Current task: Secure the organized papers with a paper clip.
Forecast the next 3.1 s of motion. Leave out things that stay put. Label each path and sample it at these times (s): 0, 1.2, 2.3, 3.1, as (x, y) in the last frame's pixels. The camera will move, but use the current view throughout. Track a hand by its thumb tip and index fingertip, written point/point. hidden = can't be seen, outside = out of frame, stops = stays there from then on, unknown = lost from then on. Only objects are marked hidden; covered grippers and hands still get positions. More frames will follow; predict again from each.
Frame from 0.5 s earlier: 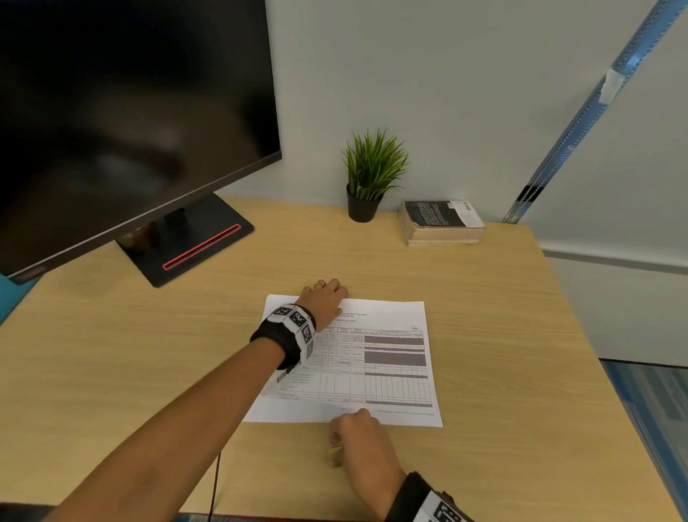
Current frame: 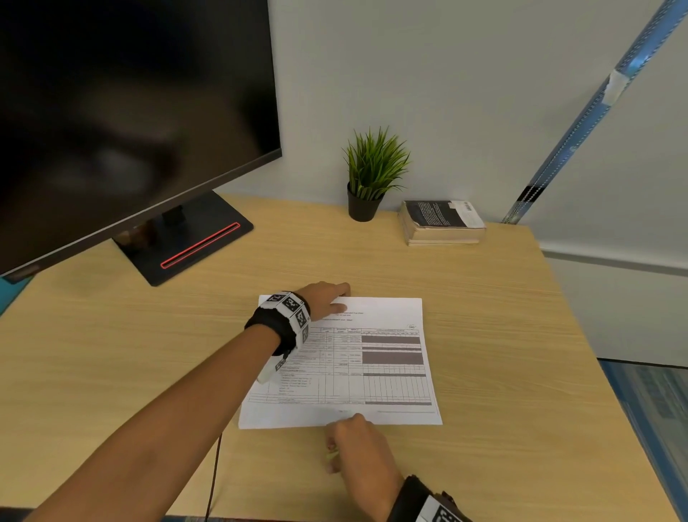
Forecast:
small yellow paper clip: (332, 455) (344, 294) (339, 299) (344, 304)
left hand: (345, 307)/(343, 301) (337, 301)/(337, 299) (334, 299)/(330, 311) (336, 301)/(333, 291)
right hand: (337, 461)/(336, 442) (346, 299)/(348, 294) (341, 302)/(340, 302) (344, 311)/(342, 288)

